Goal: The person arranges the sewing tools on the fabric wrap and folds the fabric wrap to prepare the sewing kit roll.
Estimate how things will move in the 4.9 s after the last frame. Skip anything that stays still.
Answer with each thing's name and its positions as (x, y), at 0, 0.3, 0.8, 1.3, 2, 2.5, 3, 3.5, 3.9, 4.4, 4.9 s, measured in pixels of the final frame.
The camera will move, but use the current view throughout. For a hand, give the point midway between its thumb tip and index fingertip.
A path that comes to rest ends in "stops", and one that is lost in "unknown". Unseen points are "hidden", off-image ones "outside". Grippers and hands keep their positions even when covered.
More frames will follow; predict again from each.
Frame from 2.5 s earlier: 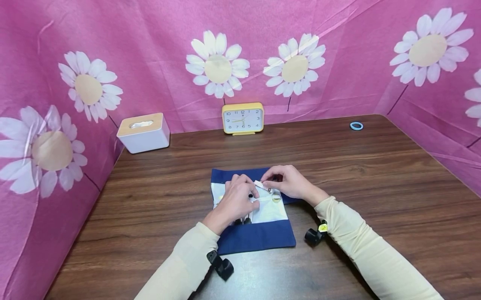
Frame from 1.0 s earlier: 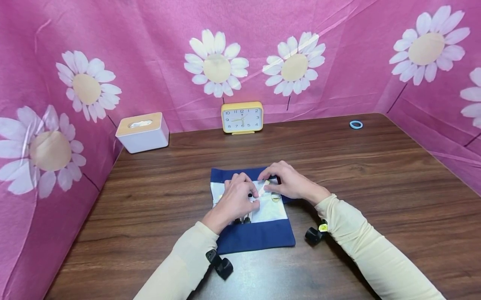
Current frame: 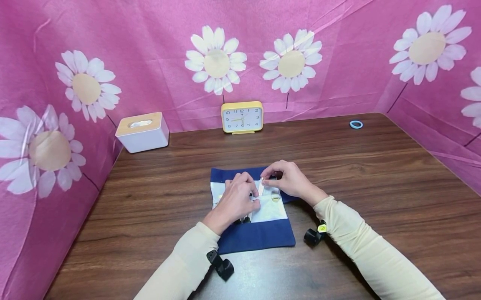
small pale pink sewing tool: (262, 187) (259, 185) (256, 184) (257, 184) (256, 186) (256, 187) (256, 186) (255, 188) (255, 189) (254, 190) (254, 194)
right hand: (267, 181) (265, 181) (262, 181) (262, 184) (261, 182) (261, 183) (261, 182) (260, 183) (261, 181) (260, 184) (259, 187)

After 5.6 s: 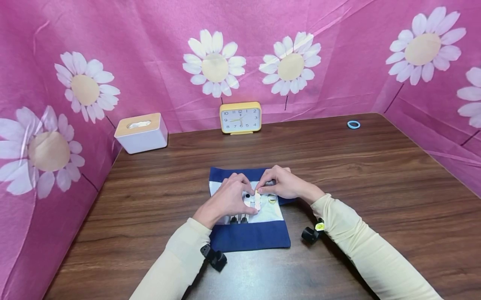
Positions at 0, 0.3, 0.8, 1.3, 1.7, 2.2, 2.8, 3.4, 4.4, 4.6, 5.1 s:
navy fabric wrap with pale lining: (250, 212) (250, 212) (248, 209) (249, 200) (253, 198) (253, 198) (253, 198) (253, 198) (254, 200) stops
small pale pink sewing tool: (257, 200) (258, 200) (257, 199) (260, 189) stops
left hand: (262, 207) (262, 207) (256, 201) (230, 184) (210, 172) (204, 154) (204, 158) (220, 181) (222, 178) (219, 181) (218, 186)
right hand: (262, 193) (261, 193) (262, 189) (272, 192) (277, 184) (300, 139) unknown

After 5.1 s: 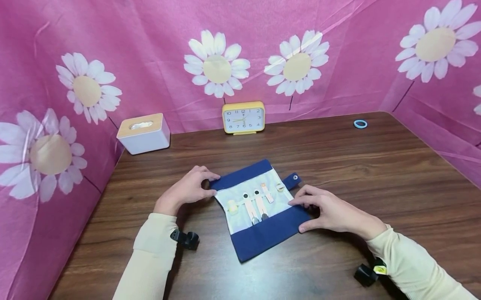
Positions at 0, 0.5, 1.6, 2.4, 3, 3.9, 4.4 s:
navy fabric wrap with pale lining: (258, 206) (257, 208) (262, 207) (261, 207) (267, 200) (275, 202) (278, 203)
left hand: (221, 188) (219, 196) (217, 217) (227, 203) (234, 207) (247, 215) (249, 218)
right hand: (298, 220) (303, 213) (312, 192) (305, 205) (308, 193) (314, 193) (313, 196)

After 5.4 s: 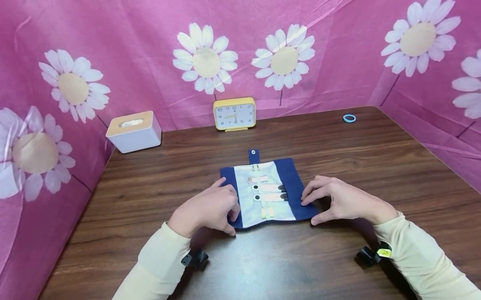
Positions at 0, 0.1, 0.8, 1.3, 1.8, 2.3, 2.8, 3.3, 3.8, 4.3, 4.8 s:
navy fabric wrap with pale lining: (265, 193) (265, 192) (264, 190) (264, 190) (264, 189) (263, 188) (263, 187) (263, 187) (263, 187) (264, 195) (267, 210)
left hand: (237, 232) (237, 229) (232, 207) (234, 201) (235, 194) (236, 195) (238, 198) (240, 208) (240, 203) (242, 201) (244, 209)
right hand: (312, 217) (312, 214) (311, 198) (307, 191) (304, 187) (301, 186) (300, 193) (295, 203) (296, 194) (299, 193) (301, 200)

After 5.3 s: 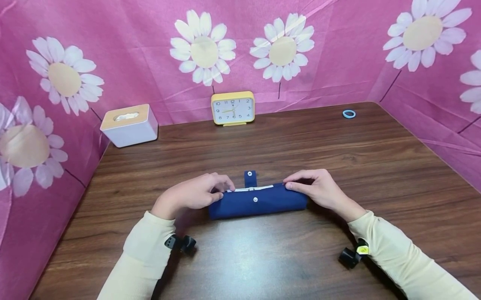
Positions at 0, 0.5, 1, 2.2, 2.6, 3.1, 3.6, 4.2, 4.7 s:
navy fabric wrap with pale lining: (257, 201) (250, 196) (250, 195) (249, 194) (248, 195) (252, 198) (248, 194) (245, 195) (243, 197)
left hand: (232, 195) (224, 188) (226, 195) (226, 189) (226, 192) (230, 195) (227, 191) (225, 190) (235, 192)
right hand: (290, 186) (286, 184) (285, 182) (282, 180) (281, 182) (274, 171) (255, 167) (248, 171) (247, 172)

